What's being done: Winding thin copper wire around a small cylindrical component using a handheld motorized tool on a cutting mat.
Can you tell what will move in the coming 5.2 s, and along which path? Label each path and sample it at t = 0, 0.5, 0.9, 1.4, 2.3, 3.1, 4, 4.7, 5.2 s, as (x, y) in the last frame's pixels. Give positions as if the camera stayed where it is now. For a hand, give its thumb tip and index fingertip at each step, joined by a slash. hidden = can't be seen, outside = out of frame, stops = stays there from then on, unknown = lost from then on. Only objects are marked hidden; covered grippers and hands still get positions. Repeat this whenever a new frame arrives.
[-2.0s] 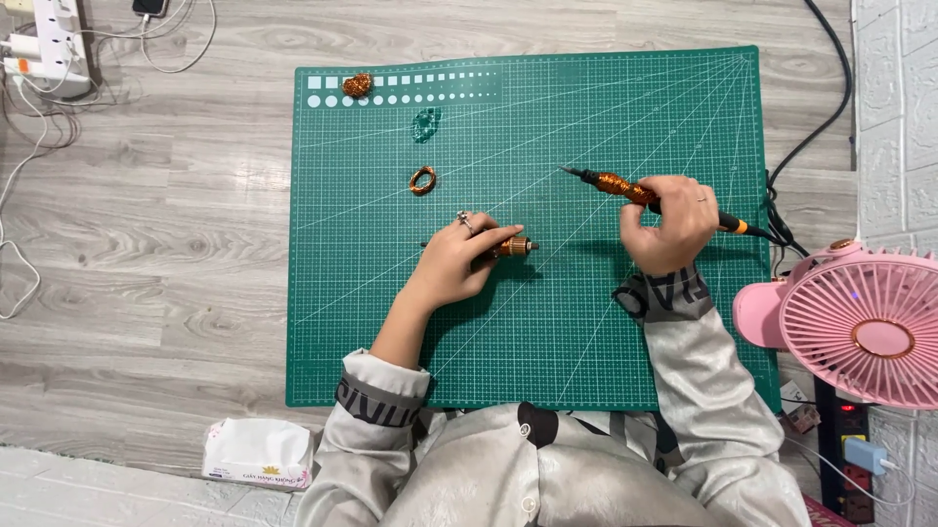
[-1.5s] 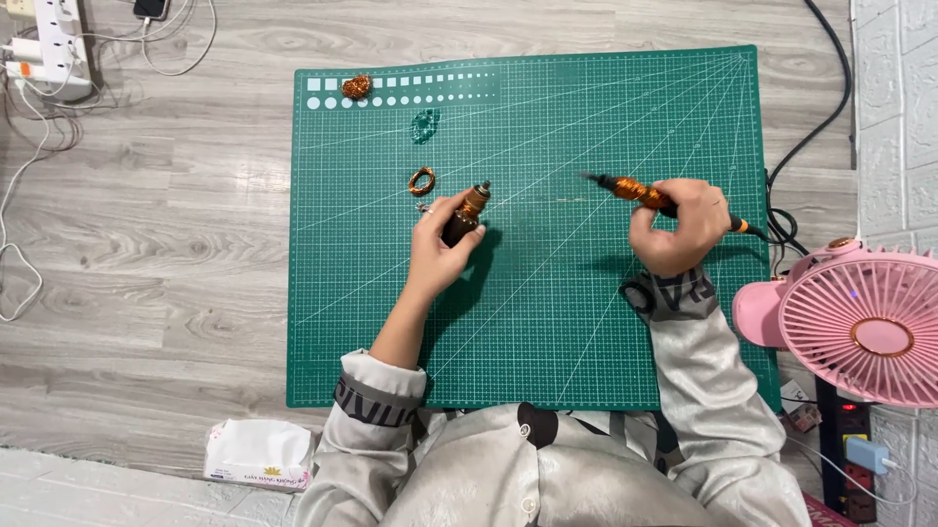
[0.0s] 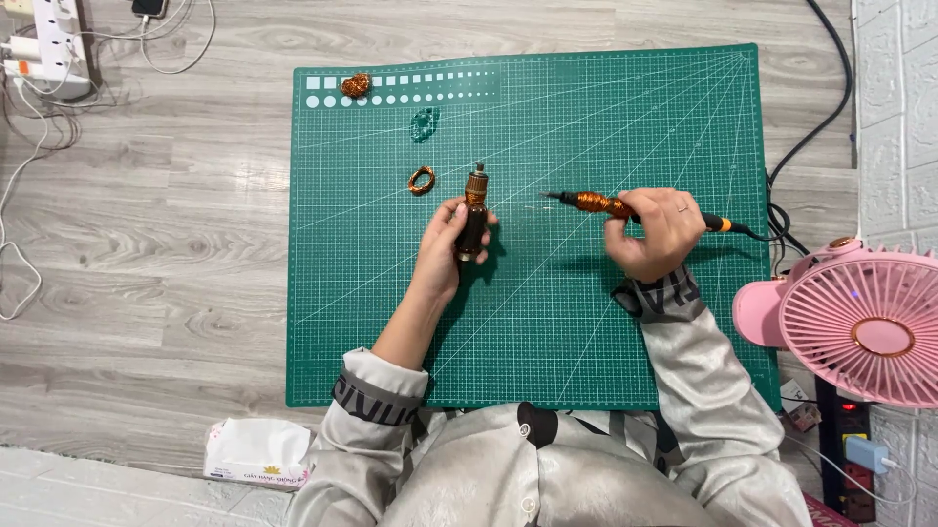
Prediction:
copper-wrapped black and orange soldering iron: (639, 211) (628, 187) (619, 189) (594, 206) (583, 219) (560, 199) (556, 204) (562, 196) (555, 202)
left hand: (461, 204)/(472, 201) (494, 237)/(487, 219) (473, 213)/(486, 199) (481, 218)/(478, 218) (454, 202)/(477, 208) (467, 206)/(462, 209) (467, 212)/(462, 200) (484, 217)/(489, 212) (486, 218)/(484, 209)
right hand: (625, 207)/(616, 194) (619, 186)/(612, 166) (605, 187)/(607, 167) (573, 210)/(584, 192) (589, 237)/(594, 213) (569, 218)/(582, 201) (562, 224)/(580, 217) stops

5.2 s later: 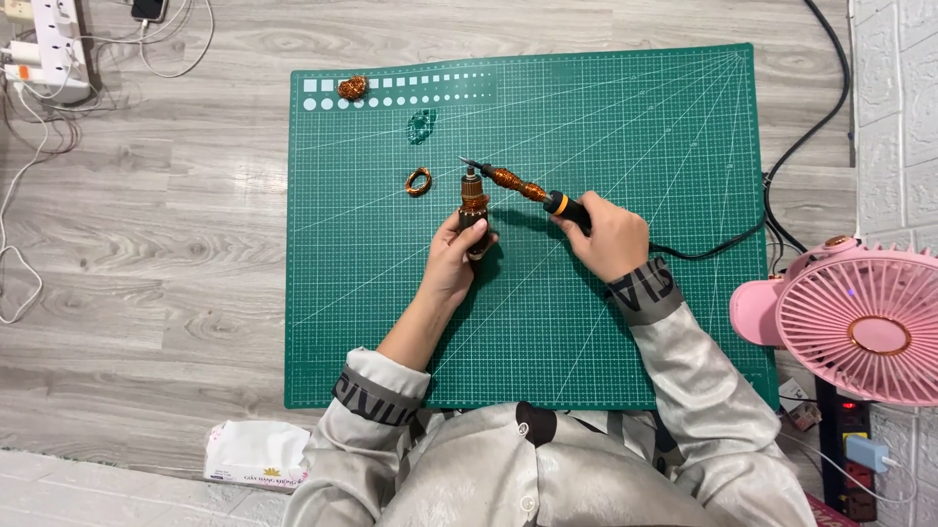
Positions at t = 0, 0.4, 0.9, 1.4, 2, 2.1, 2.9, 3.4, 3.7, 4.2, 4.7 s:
cylindrical motor armature: (475, 227) (481, 220) (470, 224) (479, 219) (486, 214) (473, 206) (492, 215) (466, 202) (452, 198) (418, 192) (402, 192)
left hand: (483, 219)/(481, 210) (466, 210)/(481, 192) (472, 214)/(475, 198) (485, 208)/(485, 200) (506, 196)/(494, 191) (490, 187)/(480, 185) (523, 206)/(504, 189) (484, 189)/(484, 179) (466, 183)/(466, 174) (429, 175)/(429, 173) (410, 169)/(410, 173)
right hand: (559, 221)/(578, 213) (559, 223)/(578, 213) (561, 231)/(568, 214) (562, 213)/(578, 195) (570, 210)/(581, 193) (572, 213)/(582, 192) (549, 216)/(547, 188) (556, 229)/(558, 200) (557, 228)/(559, 202) (562, 226)/(566, 204) (577, 210)/(584, 190)

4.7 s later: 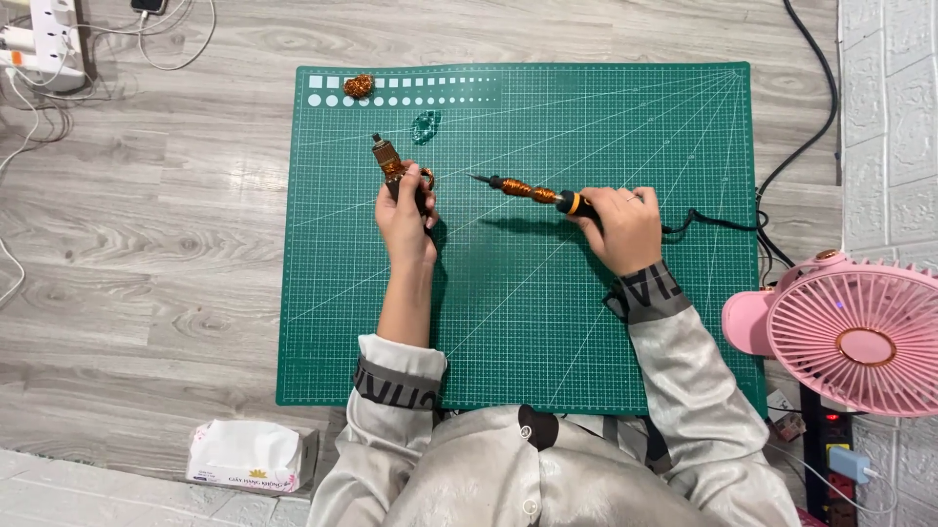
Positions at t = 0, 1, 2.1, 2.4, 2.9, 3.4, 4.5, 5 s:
cylindrical motor armature: (403, 187) (296, 201) (299, 200) (265, 216) (257, 247) (245, 264) (292, 363) (370, 233)
copper-wrapped black and orange soldering iron: (567, 202) (609, 190) (624, 231) (628, 186) (611, 199) (599, 222) (616, 225) (626, 270)
left hand: (413, 165)/(411, 169) (291, 176)/(291, 178) (296, 177)/(293, 178) (261, 187)/(258, 188) (262, 211)/(245, 214) (254, 221)/(224, 228) (298, 327)/(285, 332) (380, 238)/(368, 215)
right hand: (574, 214)/(581, 194) (628, 179)/(637, 180) (633, 177)/(646, 207) (631, 165)/(670, 171) (616, 183)/(643, 200) (623, 210)/(633, 230) (643, 217)/(650, 240) (648, 219)/(658, 246)

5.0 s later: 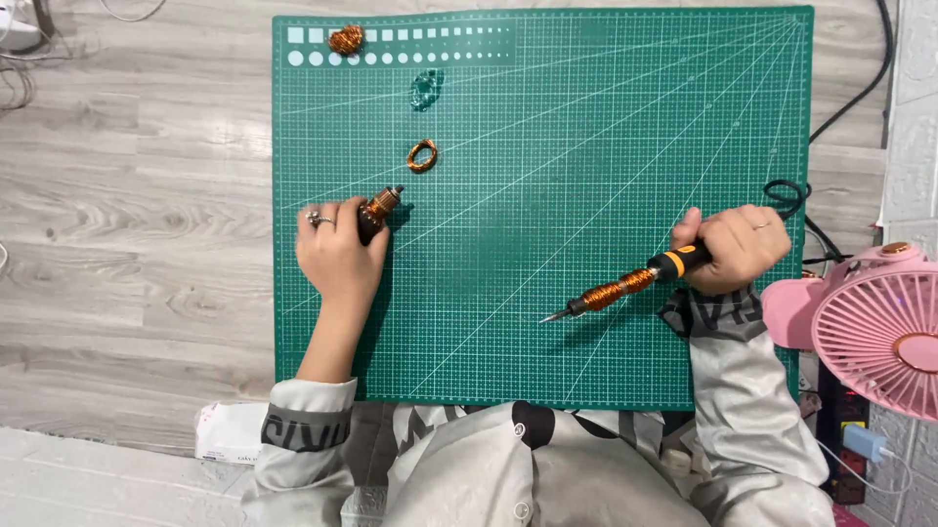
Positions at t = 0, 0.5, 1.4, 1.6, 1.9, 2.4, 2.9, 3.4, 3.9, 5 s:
cylindrical motor armature: (363, 222) (395, 256) stops
copper-wrapped black and orange soldering iron: (663, 268) (664, 262) (641, 280) (655, 236) (622, 249) (672, 198) (692, 246) (665, 234) (672, 242) (722, 237)
left hand: (376, 224)/(360, 199) (511, 303)/(507, 249) (520, 255)/(521, 252) (529, 275)/(530, 277) (495, 229)/(500, 232) (495, 297)/(494, 301) (443, 218)/(436, 226) (568, 277)/(540, 198) (517, 220)/(519, 208) (489, 209)/(487, 210)
right hand: (694, 209)/(704, 242) (699, 209)/(707, 237) (623, 280)/(676, 248) (649, 251)/(698, 221) (615, 268)/(663, 229) (665, 205)/(713, 194) (680, 248)/(724, 218) (652, 237)/(703, 209) (660, 247)/(709, 216) (700, 243)/(739, 214)

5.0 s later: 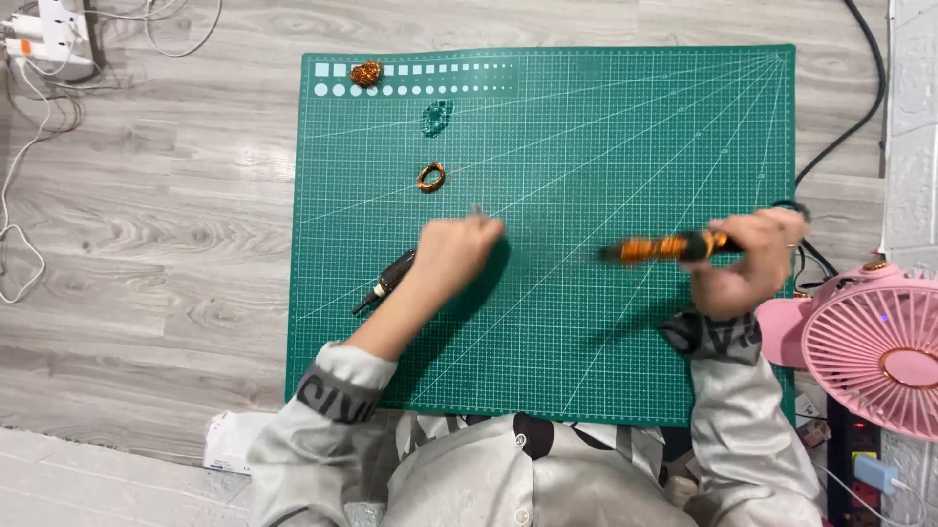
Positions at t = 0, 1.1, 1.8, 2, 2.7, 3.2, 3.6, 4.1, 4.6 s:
copper-wrapped black and orange soldering iron: (698, 246) (672, 232) (693, 233) (647, 226) (733, 220) (635, 228) (640, 237) (670, 257) (655, 232)
left hand: (486, 227)/(484, 228) (549, 269)/(516, 169) (549, 298)/(556, 295) (584, 344)/(574, 332) (567, 276)/(551, 231) (543, 237)/(524, 199) (500, 191)/(517, 171) (534, 300)/(531, 269) (551, 298)/(554, 294)
right hand: (677, 252)/(712, 225) (657, 244)/(705, 218) (668, 240)/(718, 220) (654, 218)/(707, 203) (643, 230)/(690, 207) (626, 237)/(672, 209) (648, 242)/(674, 215) (736, 199)/(694, 225) (697, 182)/(700, 216)

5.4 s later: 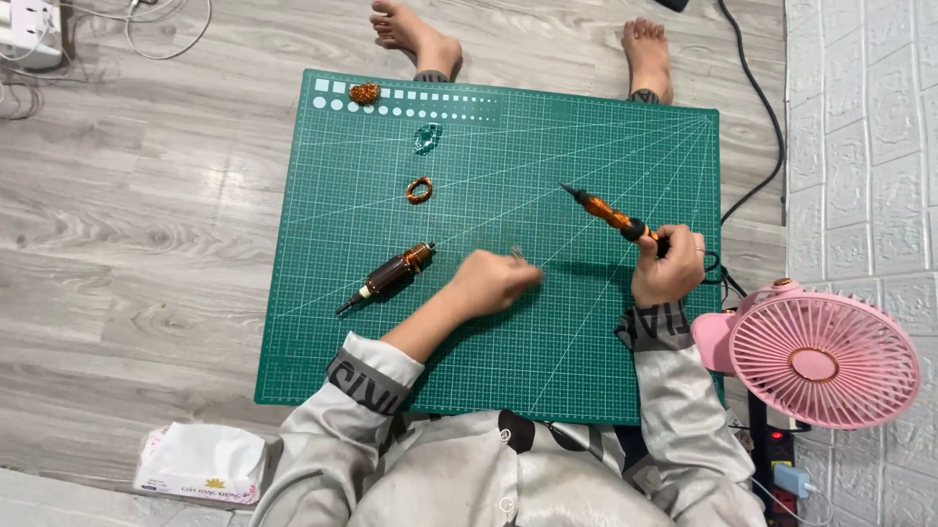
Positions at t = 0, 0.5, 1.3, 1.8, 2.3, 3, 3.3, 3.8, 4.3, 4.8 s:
copper-wrapped black and orange soldering iron: (632, 228) (598, 240) (596, 221) (596, 199) (596, 199) (595, 201) (601, 199) (603, 199) (597, 195) (600, 191)
left hand: (528, 276)/(534, 278) (415, 173)/(422, 168) (449, 199)/(450, 196) (472, 226)/(472, 224) (482, 252)/(486, 244) (454, 214)/(455, 209) (292, 63)/(297, 67) (117, 62)/(123, 66) (567, 382)/(575, 381) (396, 286)/(402, 247)
right hand: (637, 241)/(656, 240) (595, 249)/(615, 229) (596, 234)/(619, 218) (607, 410)/(555, 368) (590, 404)/(555, 382) (555, 209)/(555, 192) (570, 199)/(570, 184) (568, 197)/(567, 182) (565, 200)/(557, 177) (615, 234)/(595, 232)

